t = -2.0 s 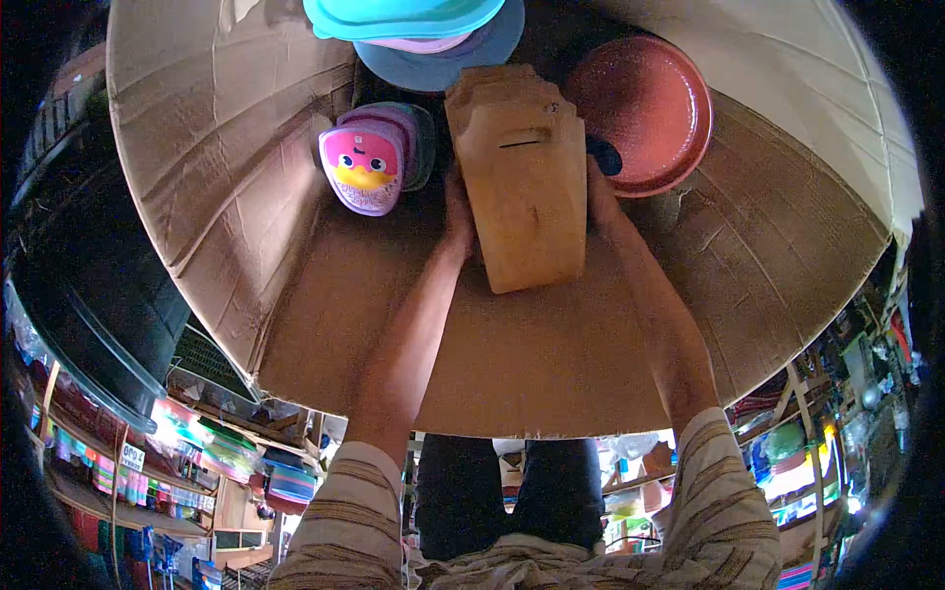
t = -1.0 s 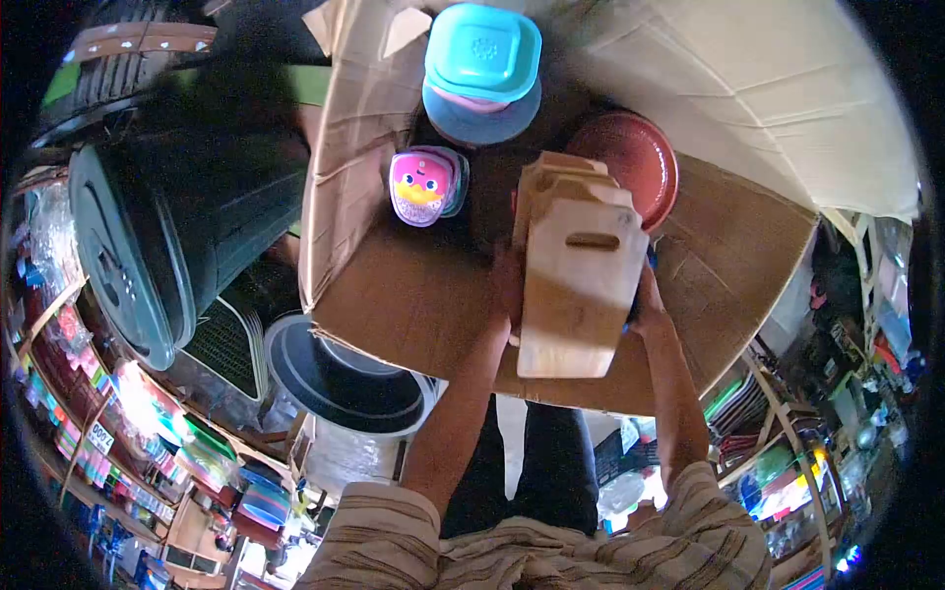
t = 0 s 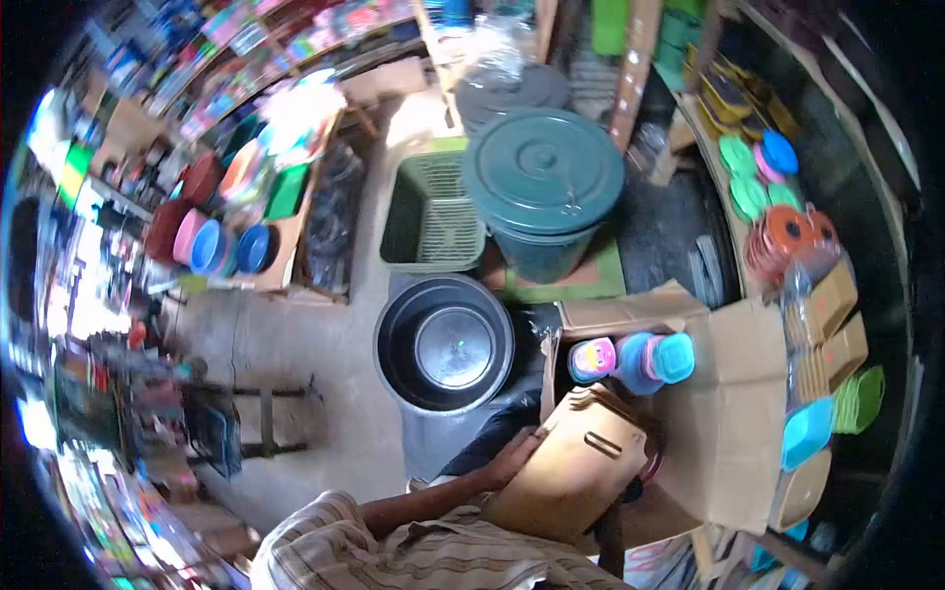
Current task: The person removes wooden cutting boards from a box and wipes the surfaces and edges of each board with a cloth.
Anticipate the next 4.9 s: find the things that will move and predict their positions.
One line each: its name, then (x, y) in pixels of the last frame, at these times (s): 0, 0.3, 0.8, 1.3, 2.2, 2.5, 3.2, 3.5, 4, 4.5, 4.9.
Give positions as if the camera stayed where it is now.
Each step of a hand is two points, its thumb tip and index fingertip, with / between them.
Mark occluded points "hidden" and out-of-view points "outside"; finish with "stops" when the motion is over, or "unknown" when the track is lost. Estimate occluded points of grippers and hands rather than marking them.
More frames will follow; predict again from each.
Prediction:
stack of wooden cutting boards: (573, 460) (545, 447) (472, 434) (370, 424) (284, 346) (285, 317) (292, 270) (292, 265) (301, 273) (299, 275) (285, 270)
tan wooden cutting board: (573, 469) (524, 485) (408, 499) (279, 465) (210, 323) (215, 291) (240, 251) (243, 246) (249, 251) (247, 251) (233, 245)
blue cloth: (597, 501) (563, 497) (486, 481) (322, 442) (220, 287) (230, 259) (254, 226) (265, 222) (265, 225) (264, 227) (247, 225)
dark blue round plastic dish: (255, 248) (255, 248) (255, 248) (255, 248) (255, 248) (255, 248) (255, 248) (238, 264) (236, 264) (228, 260) (198, 281)
left hand: (541, 436)/(549, 438) (474, 466)/(496, 462) (336, 497)/(376, 480) (238, 484)/(256, 456) (188, 340)/(216, 337) (191, 300)/(217, 301) (219, 258)/(235, 268) (216, 247)/(231, 255) (228, 256)/(241, 273) (228, 258)/(239, 264) (225, 251)/(226, 255)
right hand: (599, 425)/(575, 419) (571, 468)/(544, 453) (471, 489)/(456, 470) (308, 472)/(330, 448) (206, 307)/(227, 302) (215, 279)/(236, 275) (243, 240)/(258, 243) (252, 236)/(275, 238) (251, 238)/(273, 239) (252, 240)/(270, 236) (240, 232)/(249, 228)

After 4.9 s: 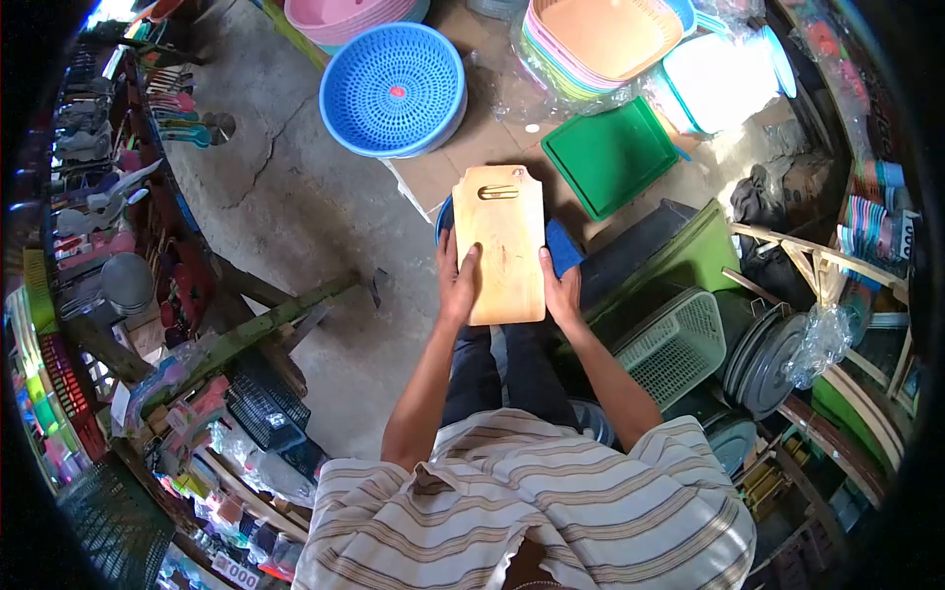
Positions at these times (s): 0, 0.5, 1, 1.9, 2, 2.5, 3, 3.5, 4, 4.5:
stack of wooden cutting boards: (499, 245) (499, 237) (517, 203) stops
tan wooden cutting board: (499, 245) (506, 254) (477, 375) (378, 473) (369, 471) (397, 519) (345, 475) (337, 502) (331, 536) (352, 559)
blue cloth: (563, 246) (578, 254) (561, 367) (397, 523) (364, 541) (350, 551) (362, 569) (347, 566) (350, 564) (323, 536)
left hand: (472, 249)/(458, 228) (471, 263)/(455, 240) (408, 379)/(458, 343) (341, 469)/(387, 460) (338, 479)/(376, 461) (369, 525)/(410, 499) (336, 483)/(366, 474) (325, 518)/(354, 492) (294, 535)/(337, 524) (315, 557)/(366, 548)
right hand: (541, 251)/(554, 236) (562, 259)/(563, 250) (526, 386)/(535, 369) (391, 527)/(383, 516) (370, 548)/(343, 543) (351, 549)/(348, 555) (376, 571)/(346, 570) (361, 568)/(331, 569) (367, 567)/(339, 572) (325, 541)/(319, 530)

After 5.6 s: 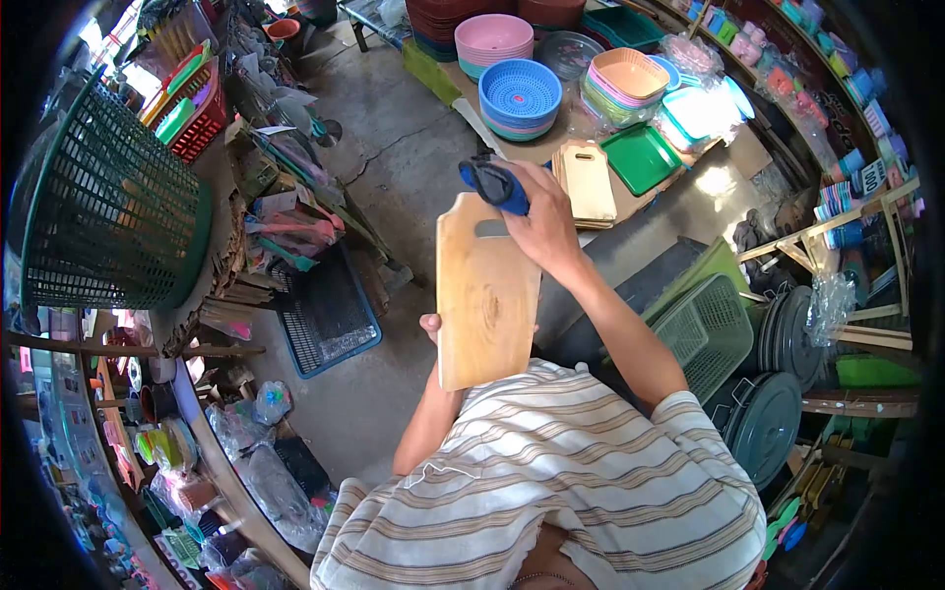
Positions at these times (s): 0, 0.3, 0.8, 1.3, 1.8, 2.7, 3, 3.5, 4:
tan wooden cutting board: (487, 292) (434, 276) (471, 274) (467, 283) (487, 266) (497, 287) (505, 278) (458, 260) (531, 306)
blue cloth: (495, 184) (485, 303) (499, 247) (469, 331) (485, 348) (563, 287) (546, 248) (510, 281) (531, 213)
left hand: (436, 317)/(513, 271) (391, 297)/(420, 263) (412, 280)/(472, 242) (428, 288)/(472, 267) (434, 281)/(486, 252) (475, 281)/(483, 269) (476, 269)/(479, 255) (412, 275)/(440, 252) (475, 289)/(504, 289)
right hand: (500, 204)/(495, 170) (491, 333)/(470, 292) (509, 273)/(486, 227) (481, 355)/(443, 350) (491, 383)/(458, 338) (547, 297)/(534, 276) (550, 269)/(546, 204) (494, 310)/(467, 269) (518, 240)/(510, 173)

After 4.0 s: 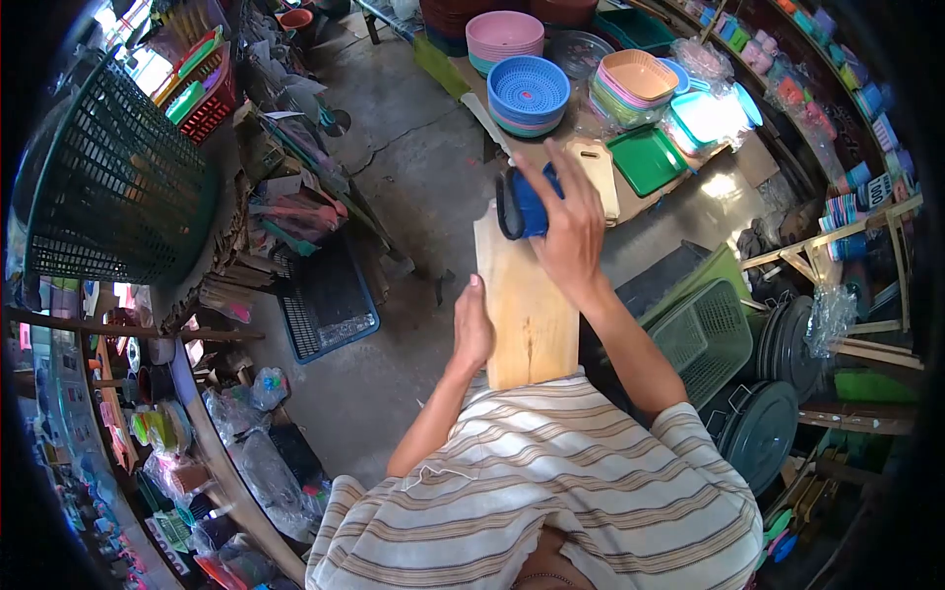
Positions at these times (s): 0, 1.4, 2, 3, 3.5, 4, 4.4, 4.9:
tan wooden cutting board: (527, 295) (465, 333) (408, 344) (320, 304) stops
blue cloth: (529, 201) (577, 285) (467, 356) (342, 314) (368, 322) (571, 323) (612, 222) (615, 189)
left hand: (472, 275)/(501, 278) (442, 317)/(446, 309) (380, 335)/(373, 327) (315, 313)/(307, 303) (337, 325)/(332, 312) (487, 306)/(490, 300) (564, 213)/(561, 215) (583, 188)/(580, 182)
right hand: (516, 228)/(509, 161) (576, 283)/(575, 264) (453, 368)/(464, 362) (342, 313)/(346, 312) (356, 307)/(358, 311) (565, 314)/(563, 312) (615, 209)/(615, 215) (611, 178)/(612, 190)

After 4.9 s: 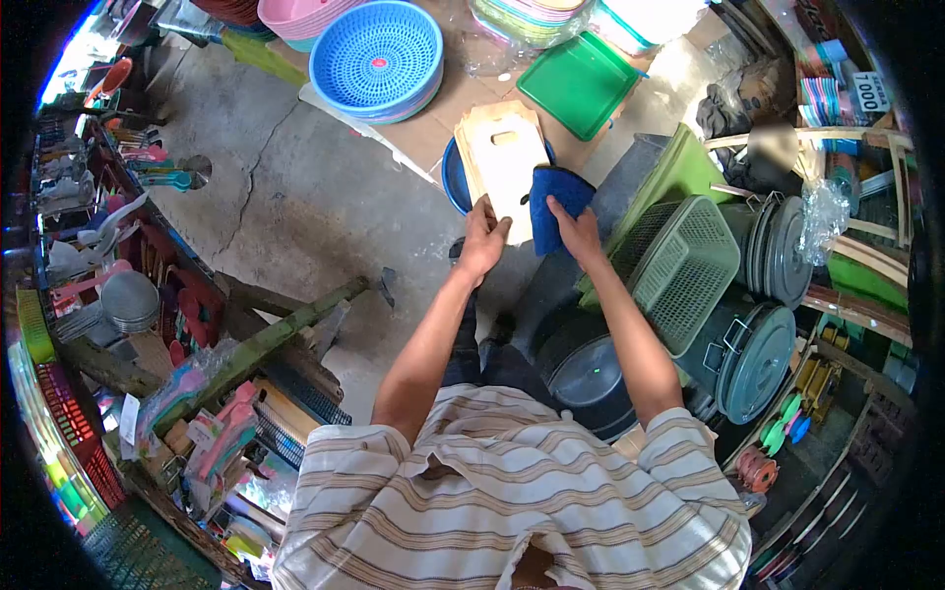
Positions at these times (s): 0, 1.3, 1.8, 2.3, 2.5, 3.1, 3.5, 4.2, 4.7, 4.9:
pale cream wooden cutting board: (508, 174) (498, 488) (424, 519) (408, 509) (404, 504) (423, 503) (387, 513) (415, 535) (443, 527) (446, 530)
blue cloth: (558, 206) (539, 533) (512, 550) (399, 574) (399, 576) (396, 558) (401, 579) (382, 542) (453, 528) (443, 583)
left hand: (510, 219)/(502, 206) (440, 557)/(505, 500) (379, 568)/(429, 534) (376, 567)/(392, 525) (386, 563)/(401, 524) (397, 537)/(419, 509) (368, 548)/(382, 535) (380, 568)/(415, 550) (438, 574)/(430, 528) (456, 575)/(435, 528)
right hand: (550, 198)/(554, 199) (536, 536)/(539, 524) (500, 558)/(505, 537) (405, 572)/(376, 585) (414, 574)/(380, 584) (413, 556)/(384, 561) (419, 579)/(388, 589) (406, 540)/(373, 545) (440, 539)/(444, 516) (449, 580)/(446, 586)

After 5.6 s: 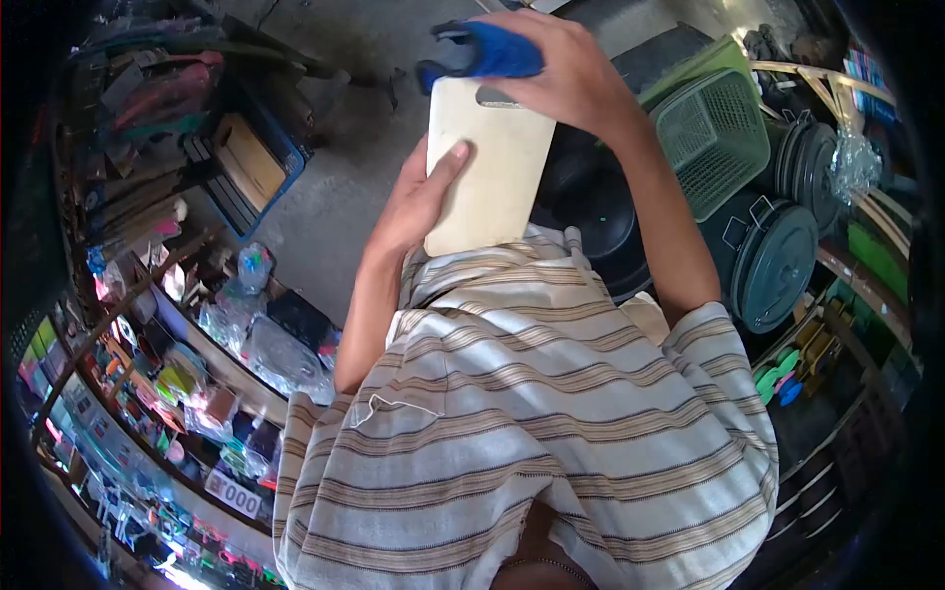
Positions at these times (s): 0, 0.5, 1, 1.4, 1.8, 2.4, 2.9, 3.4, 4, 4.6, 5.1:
pale cream wooden cutting board: (486, 162) (418, 153) (410, 172) (403, 170) (380, 151) (394, 148) (383, 142) (386, 171) (344, 166) (294, 225) (239, 206)
blue cloth: (483, 53) (445, 51) (408, 116) (418, 123) (398, 197) (399, 214) (393, 180) (441, 101) (357, 242) (363, 214) (296, 199)
left hand: (465, 142)/(469, 129) (372, 142)/(397, 135) (370, 146)/(398, 141) (369, 151)/(404, 150) (355, 146)/(397, 136) (365, 152)/(403, 141) (345, 162)/(378, 147) (372, 158)/(404, 151) (331, 166)/(370, 138) (256, 220)/(287, 179) (223, 224)/(231, 206)
right hand: (493, 83)/(480, 23) (435, 51)/(424, 16) (442, 132)/(403, 88) (450, 132)/(413, 84) (420, 211)/(383, 174) (411, 231)/(368, 203) (417, 206)/(371, 180) (443, 122)/(436, 59) (400, 259)/(341, 252) (353, 238)/(346, 214) (284, 213)/(286, 198)

